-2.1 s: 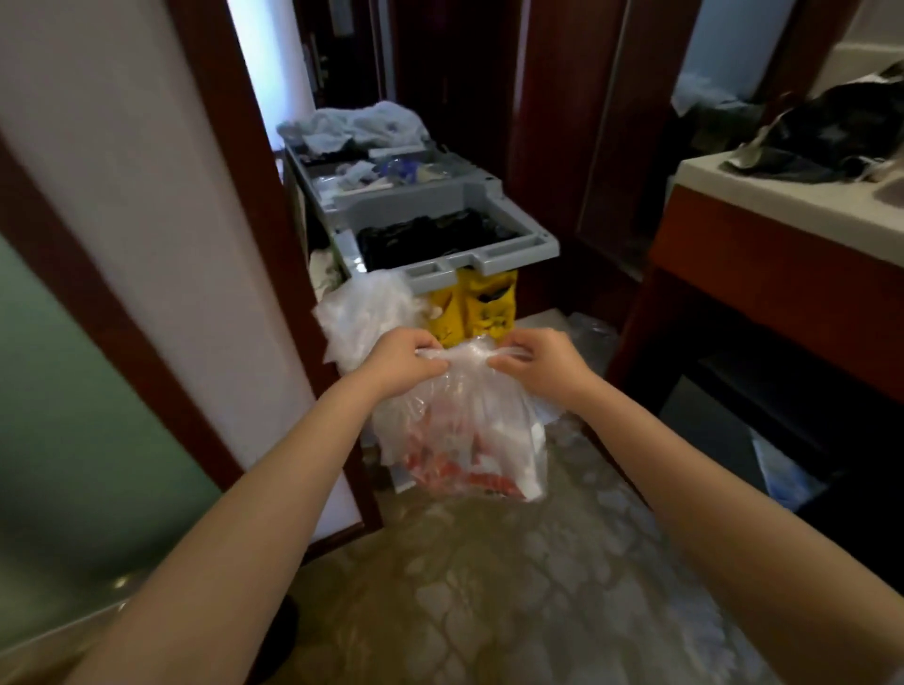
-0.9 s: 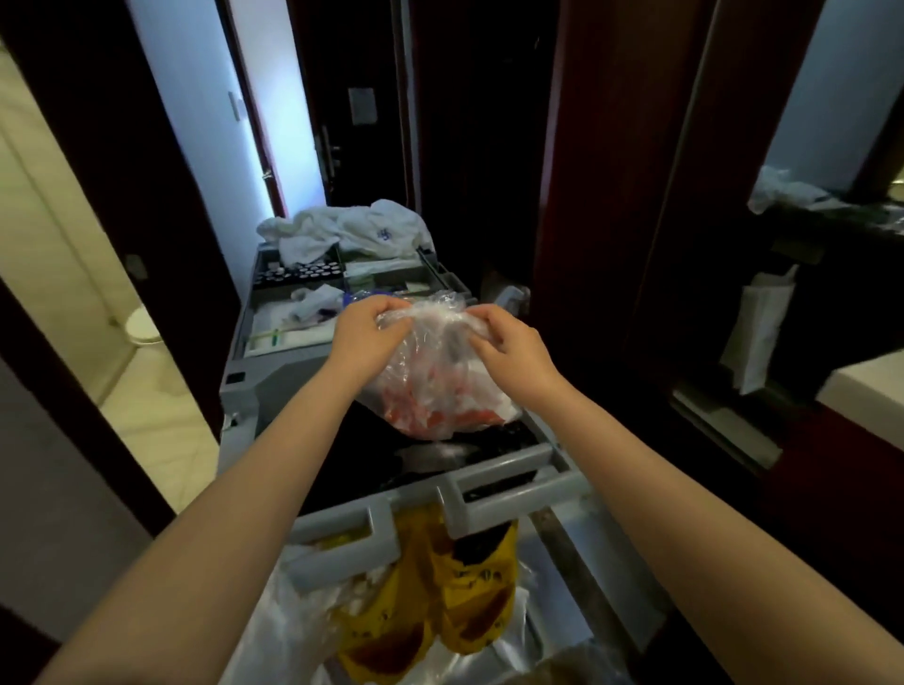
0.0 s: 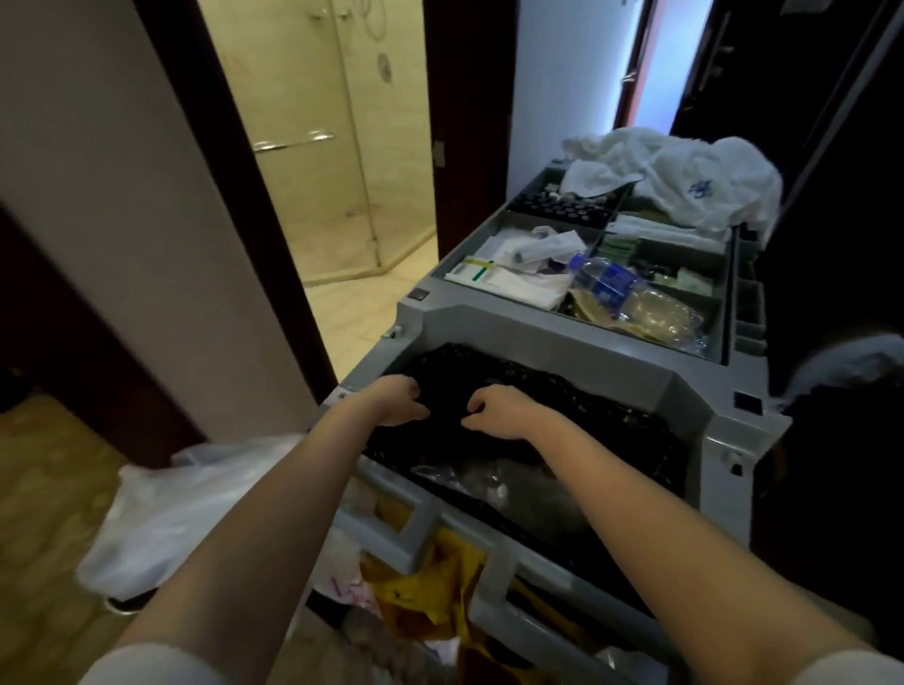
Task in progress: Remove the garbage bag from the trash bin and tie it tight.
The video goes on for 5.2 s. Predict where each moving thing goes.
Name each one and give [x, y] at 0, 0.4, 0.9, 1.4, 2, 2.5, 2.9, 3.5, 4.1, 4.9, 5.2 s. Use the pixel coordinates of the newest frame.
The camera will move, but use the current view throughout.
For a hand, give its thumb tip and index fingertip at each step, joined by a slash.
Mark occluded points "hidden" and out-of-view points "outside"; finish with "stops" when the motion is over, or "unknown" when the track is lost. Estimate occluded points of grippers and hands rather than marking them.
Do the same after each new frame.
left hand: [429, 409]/[417, 406] [302, 382]/[295, 374] outside outside outside outside outside outside outside outside outside
right hand: [461, 417]/[468, 404] [345, 389]/[342, 387] outside outside outside outside outside outside outside outside outside

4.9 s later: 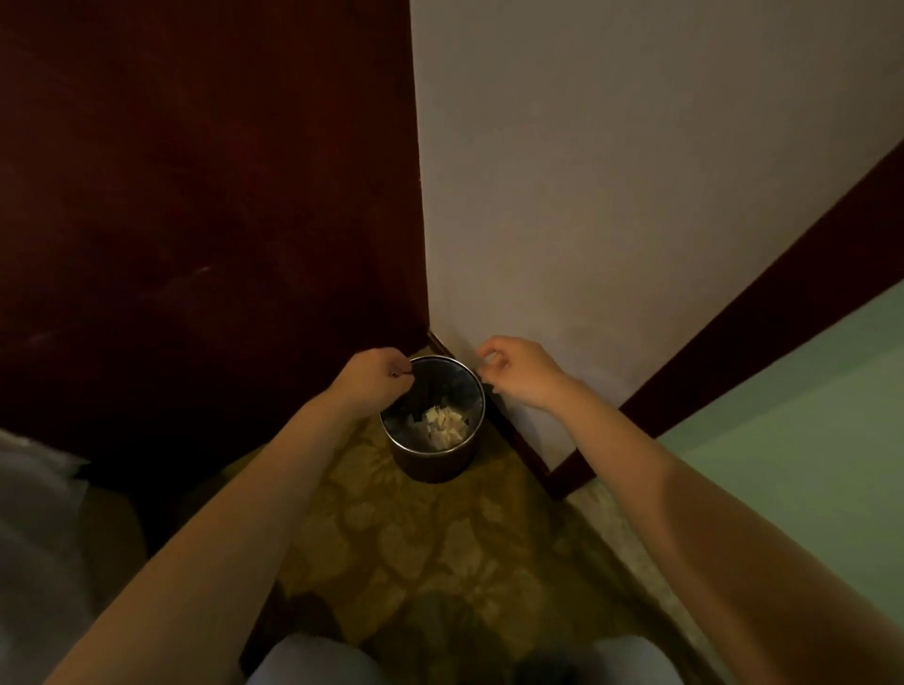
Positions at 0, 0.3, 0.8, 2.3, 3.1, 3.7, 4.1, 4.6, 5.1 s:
black bin outer shell with silver rim: [434, 421] [434, 421] [434, 416] [296, 399] [293, 455] [282, 451] stops
left hand: [412, 374]/[410, 363] [407, 403]/[405, 391] [393, 414]/[385, 378] [201, 398]/[193, 363] [234, 470]/[216, 449] [354, 423]/[350, 401] [425, 460]/[426, 439] [440, 466]/[426, 448] [438, 442]/[440, 426]
right hand: [478, 370]/[473, 358] [466, 405]/[467, 391] [463, 425]/[481, 393] [355, 382]/[347, 355] [330, 445]/[337, 419] [380, 432]/[378, 419] [448, 463]/[449, 438] [450, 436]/[452, 439] [450, 421]/[453, 429]

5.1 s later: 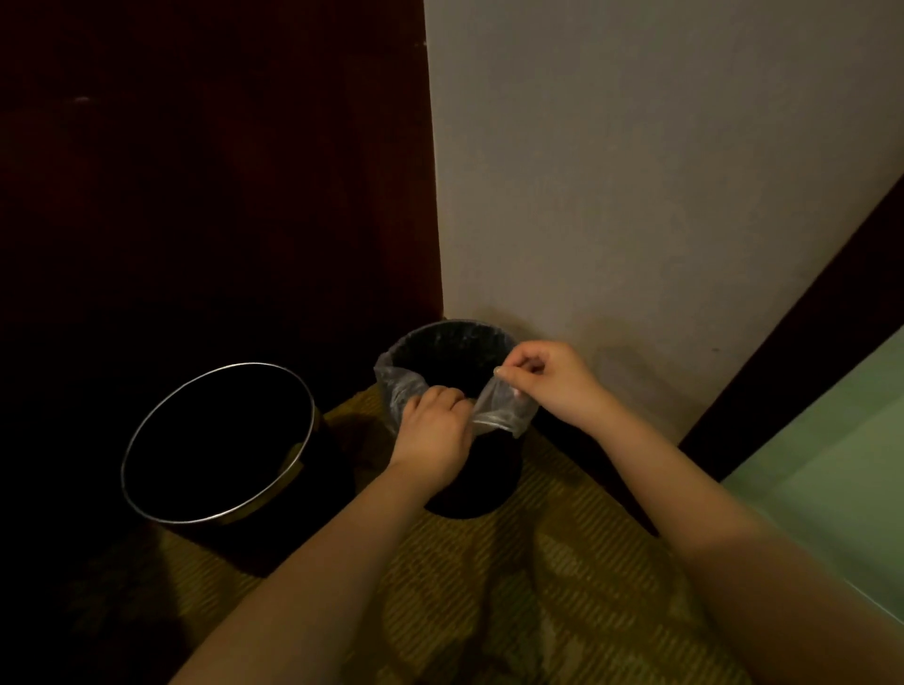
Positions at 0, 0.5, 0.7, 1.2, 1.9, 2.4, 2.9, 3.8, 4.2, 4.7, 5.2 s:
clear garbage bag with white tissues: [460, 388] [466, 384] [456, 383] [478, 386] [461, 402] [464, 396] [454, 421] [451, 414] [450, 408] [453, 409] [448, 399]
left hand: [475, 417]/[475, 397] [436, 364]/[435, 386] [450, 360]/[446, 393] [458, 334]/[437, 366] [403, 384]/[353, 369] [385, 350]/[385, 364] [435, 366]/[419, 343] [450, 320]/[451, 347] [422, 292]/[421, 299] [405, 338]/[401, 338] [388, 322]/[386, 328]
right hand: [495, 371]/[501, 379] [523, 359]/[519, 345] [472, 411]/[462, 377] [528, 378]/[553, 399] [512, 363]/[534, 392] [522, 333]/[512, 335] [505, 430]/[530, 426] [472, 331]/[484, 333] [465, 384]/[466, 360] [467, 341]/[503, 313] [480, 330]/[487, 345]

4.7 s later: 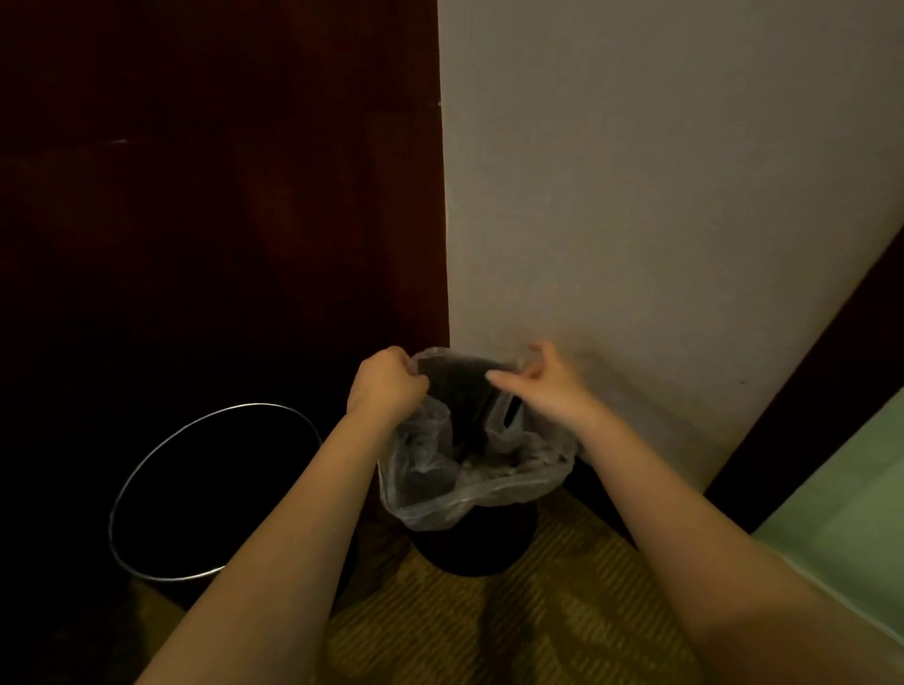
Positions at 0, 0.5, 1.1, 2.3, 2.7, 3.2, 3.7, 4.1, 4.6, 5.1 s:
clear garbage bag with white tissues: [473, 446] [469, 434] [467, 452] [481, 425] [482, 421] [487, 433] [484, 432] [478, 444] [509, 438] [477, 467]
left hand: [421, 373]/[417, 373] [404, 356]/[401, 362] [440, 523]/[439, 443] [499, 417]/[489, 387] [466, 346]/[471, 347] [445, 373]/[437, 379] [424, 404]/[425, 385] [429, 412]/[432, 404] [431, 420]/[430, 425] [426, 416]/[424, 421]
right hand: [486, 375]/[518, 349] [499, 364]/[508, 378] [509, 463]/[506, 448] [493, 408]/[501, 407] [497, 438]/[515, 432] [536, 437]/[543, 439] [541, 406]/[540, 392] [513, 420]/[518, 426] [579, 376]/[577, 377] [503, 535]/[502, 460]

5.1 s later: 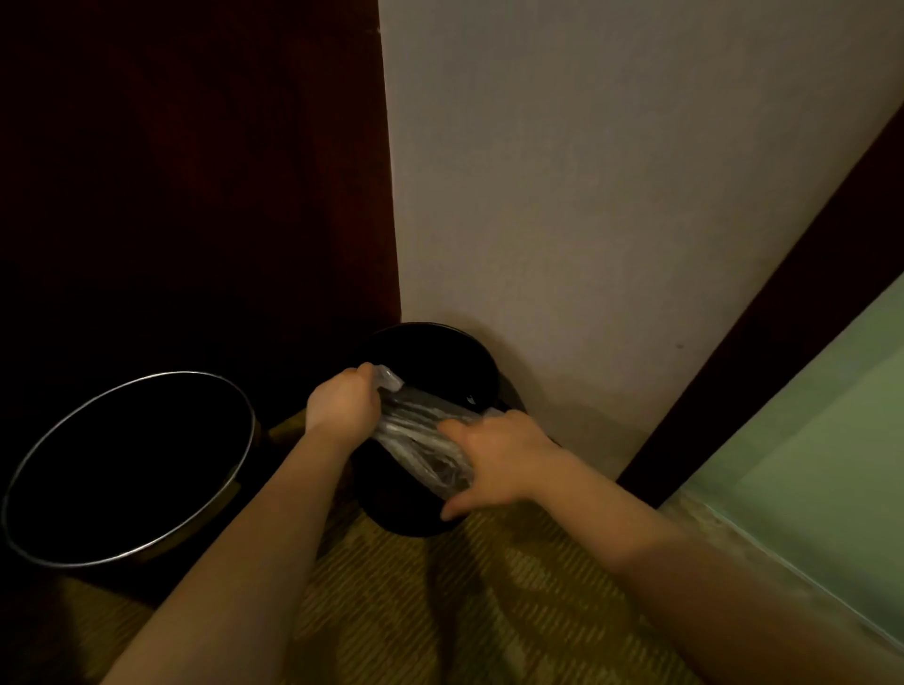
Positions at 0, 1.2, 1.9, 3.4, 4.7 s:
clear garbage bag with white tissues: [421, 434] [415, 403] [444, 404] [433, 410] [427, 408]
left hand: [370, 383]/[368, 388] [406, 361]/[419, 337] [470, 349]/[474, 338] [446, 343]/[434, 368] [453, 363]/[444, 348]
right hand: [443, 501]/[446, 426] [447, 379]/[447, 387] [427, 319]/[429, 309] [455, 375]/[445, 371] [447, 413]/[448, 411]

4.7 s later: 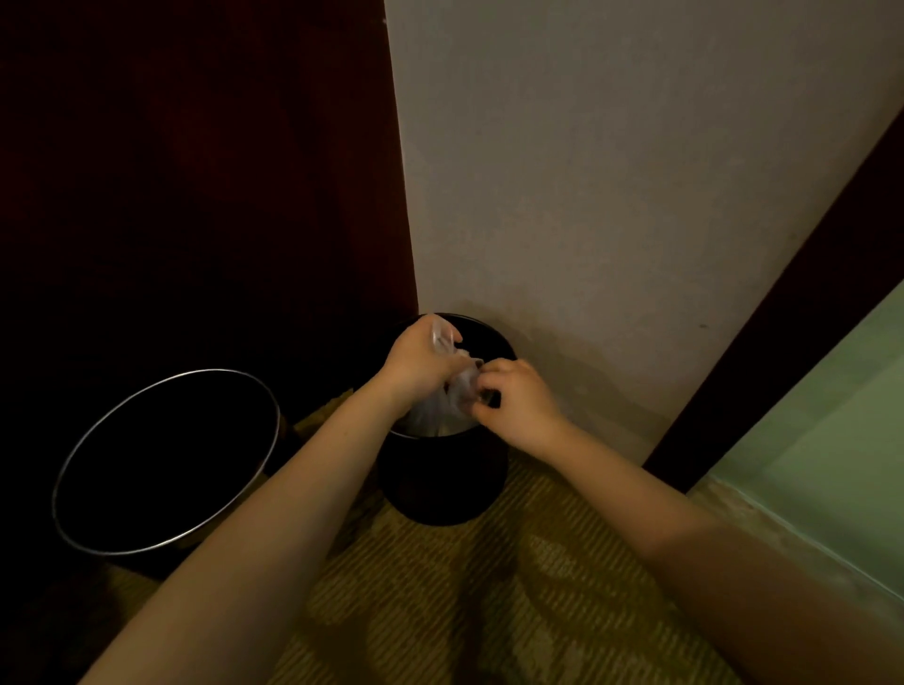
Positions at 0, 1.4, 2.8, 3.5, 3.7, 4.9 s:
clear garbage bag with white tissues: [445, 398] [461, 396] [447, 405] [426, 348] [393, 339] [312, 584]
left hand: [469, 353]/[460, 338] [467, 355]/[466, 349] [370, 370]/[370, 377] [323, 218]/[322, 219] [286, 173]/[275, 165] [265, 516]/[268, 502]
right hand: [465, 402]/[466, 400] [492, 362]/[467, 338] [545, 375]/[541, 386] [504, 220]/[514, 225] [491, 185]/[501, 189] [303, 514]/[300, 509]

